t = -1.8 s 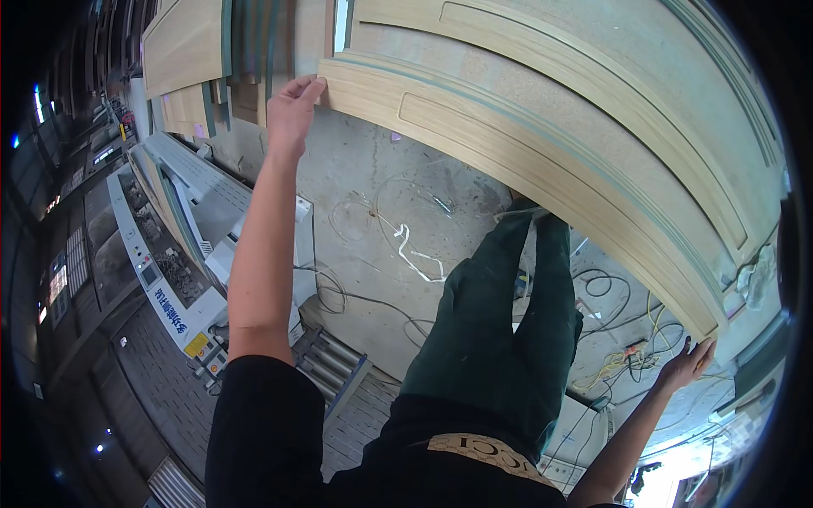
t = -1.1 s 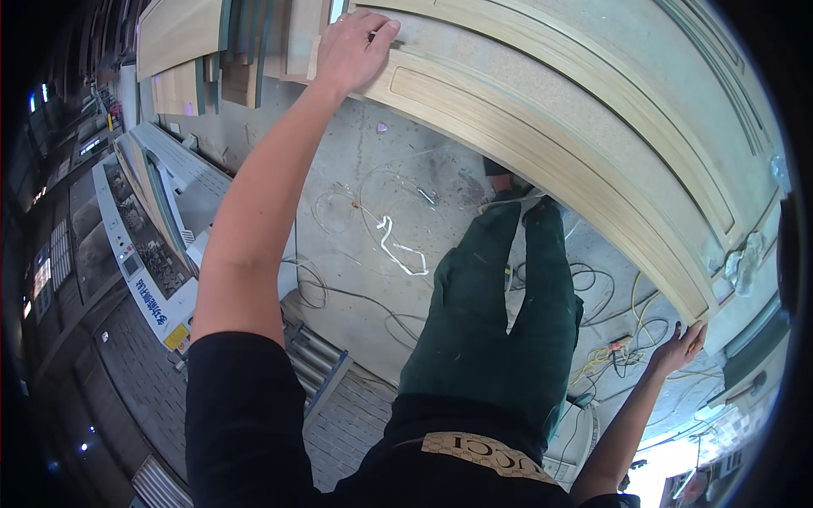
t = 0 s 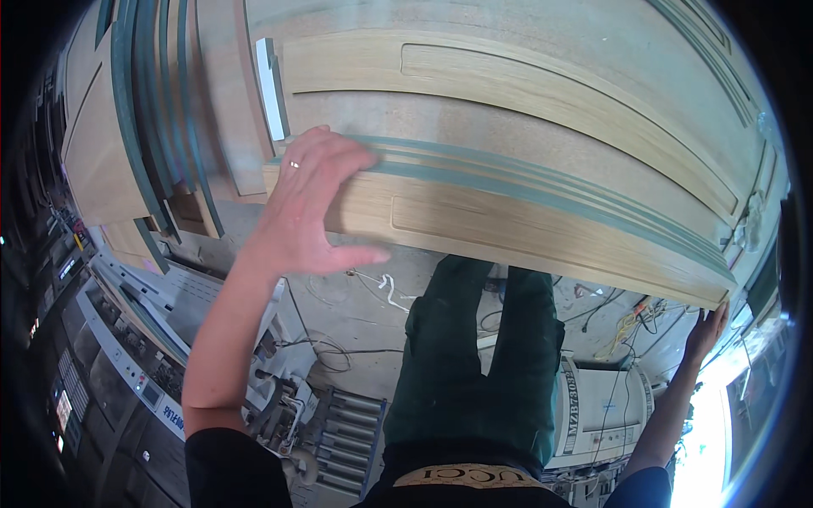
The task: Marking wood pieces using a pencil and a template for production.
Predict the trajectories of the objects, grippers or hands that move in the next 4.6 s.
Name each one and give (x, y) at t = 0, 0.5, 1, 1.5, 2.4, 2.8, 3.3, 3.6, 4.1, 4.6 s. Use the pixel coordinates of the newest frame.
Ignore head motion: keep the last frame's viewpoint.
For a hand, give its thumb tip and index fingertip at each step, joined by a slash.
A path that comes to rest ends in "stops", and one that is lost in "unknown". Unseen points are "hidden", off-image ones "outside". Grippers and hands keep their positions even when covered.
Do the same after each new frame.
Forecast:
long slotted wooden template: (521, 232) (517, 232) (558, 246) (613, 258) (532, 228) (523, 210) (506, 206) (529, 211) (472, 318) (472, 318)
yellow pencil: hidden hidden hidden hidden hidden hidden hidden hidden (518, 282) (461, 250)
left hand: (383, 231)/(374, 157) (359, 240)/(372, 166) (339, 230)/(352, 166) (322, 227)/(335, 162) (356, 226)/(363, 155) (381, 172)/(371, 144) (384, 131)/(371, 138) (388, 125)/(374, 137) (382, 125)/(368, 137) (384, 127)/(366, 143)
right hand: (726, 306)/(726, 296) (722, 306)/(724, 293) (718, 305)/(719, 293) (719, 306)/(721, 295) (722, 300)/(724, 290) (720, 294)/(726, 284) (724, 292)/(724, 282) (729, 299)/(727, 293) (537, 280)/(525, 251) (441, 231)/(450, 228)

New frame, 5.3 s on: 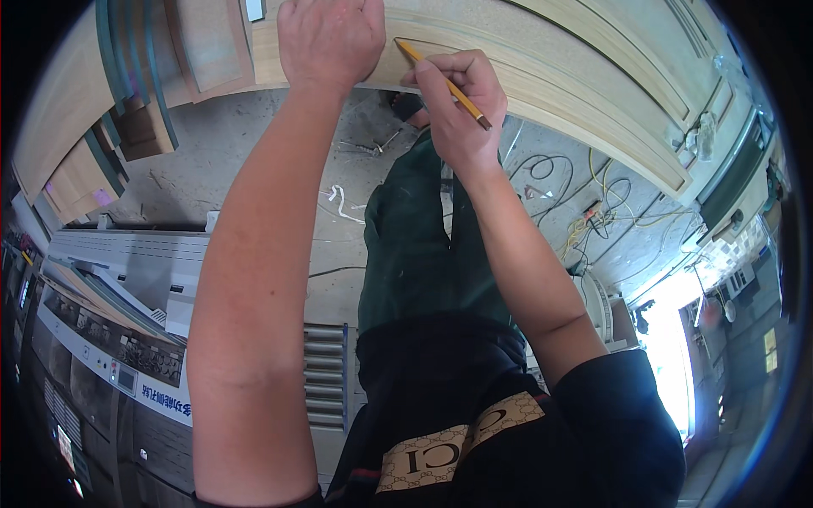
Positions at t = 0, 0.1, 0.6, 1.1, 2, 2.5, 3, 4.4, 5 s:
yellow pencil: (443, 84) (443, 86) (445, 87) (450, 61) (419, 33) (484, 43) (566, 88) (415, 100) (508, 119)
left hand: outside/(360, 2) outside/(360, 2) outside/(362, 1) outside/(363, 2) outside/(359, 6) outside/(364, 5) outside/(361, 2) outside/(340, 10) outside/(329, 20)
right hand: (424, 67)/(431, 67) (424, 68)/(431, 68) (423, 70)/(428, 71) (420, 61)/(425, 64) (403, 32)/(420, 45) (453, 55)/(464, 56) (535, 89)/(525, 85) (399, 91)/(390, 79) (497, 104)/(490, 98)

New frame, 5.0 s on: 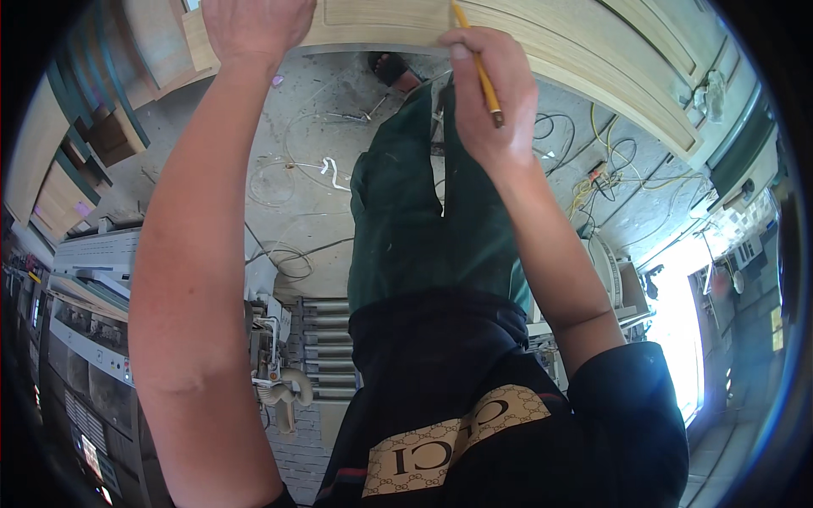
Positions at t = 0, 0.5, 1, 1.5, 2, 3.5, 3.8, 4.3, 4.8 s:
yellow pencil: (478, 63) (467, 62) (632, 91) (591, 48) (579, 42) (472, 23) (471, 22) (468, 23) (498, 34)
right hand: (462, 48)/(452, 41) (456, 47)/(445, 38) (605, 64)/(602, 47) (578, 19)/(585, 21) (573, 15)/(575, 20) outside/(491, 19) outside/(493, 15) (483, 6)/(500, 16) (505, 13)/(515, 23)

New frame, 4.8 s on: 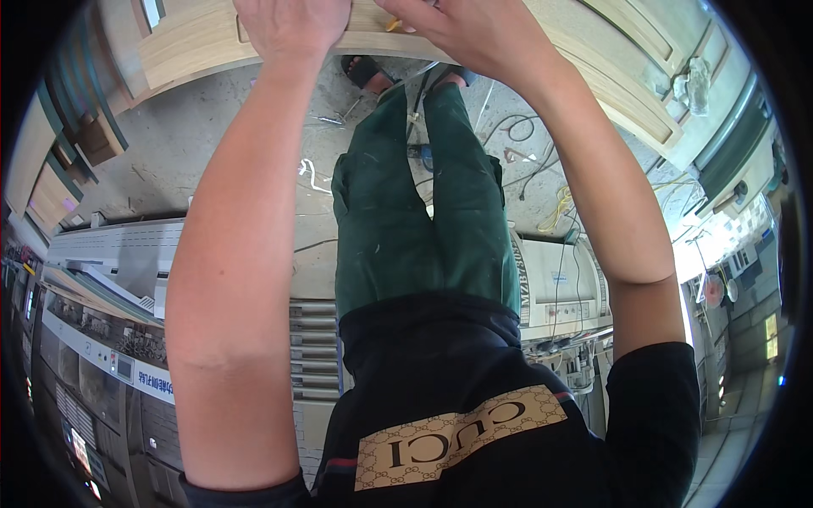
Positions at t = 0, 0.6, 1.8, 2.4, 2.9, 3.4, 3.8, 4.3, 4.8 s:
yellow pencil: (398, 23) (461, 9) (426, 63) (532, 87) (555, 94) (617, 86) (582, 55) (588, 56) (575, 50)
right hand: outside/(420, 9) (441, 6)/(453, 21) (399, 57)/(402, 47) (512, 69)/(508, 62) (539, 76)/(534, 69) (618, 53)/(629, 41) (583, 28)/(594, 23) (591, 28)/(599, 16) (575, 26)/(576, 27)

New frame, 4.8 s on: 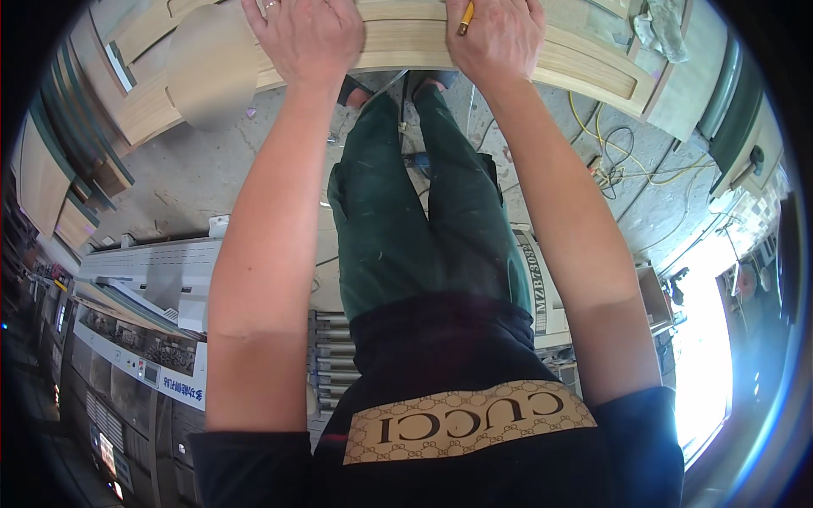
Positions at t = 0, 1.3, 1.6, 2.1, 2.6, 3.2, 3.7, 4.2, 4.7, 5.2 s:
yellow pencil: (467, 17) (522, 41) (518, 44) (571, 70) (426, 80) (536, 87) (516, 83) (609, 78) (554, 38) (556, 38)
right hand: outside (482, 34)/(488, 46) (478, 38)/(484, 48) (538, 58)/(536, 65) (407, 77)/(403, 69) (517, 78)/(514, 69) (501, 75)/(498, 66) (605, 38)/(607, 19) (551, 7)/outside (557, 7)/outside

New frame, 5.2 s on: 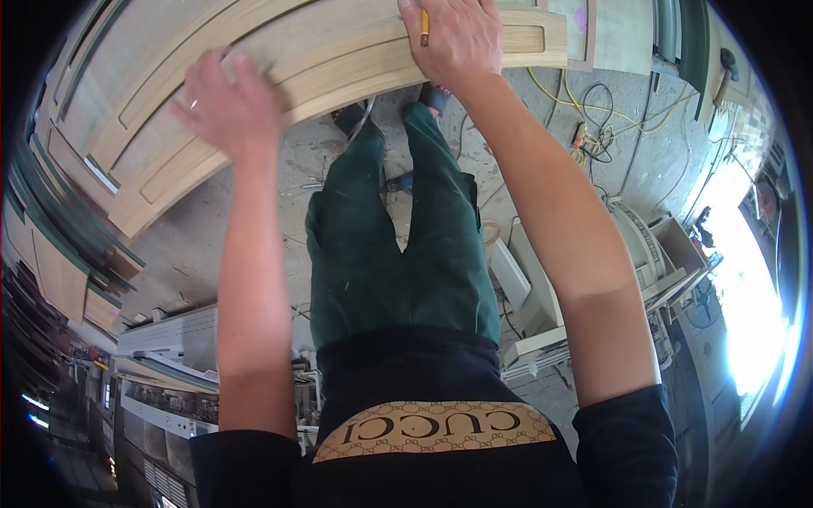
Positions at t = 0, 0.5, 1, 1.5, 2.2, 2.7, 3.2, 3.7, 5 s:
yellow pencil: (424, 28) (424, 28) (451, 29) (455, 31) (517, 26) (562, 26) (540, 55) (441, 87) (551, 70)
left hand: (244, 55)/(230, 46) (321, 15)/(308, 14) (320, 11)/(308, 15) (319, 13)/(307, 17) (322, 11)/(308, 14) (324, 11)/(310, 16) (323, 15)/(313, 19) (326, 18)/(317, 20) (330, 19)/(325, 24)
right hand: outside outside (426, 24)/(415, 44) (434, 42)/(462, 56) (490, 44)/(486, 43) (538, 34)/(540, 38) (520, 63)/(502, 57) (424, 88)/(420, 82) (535, 59)/(533, 56)

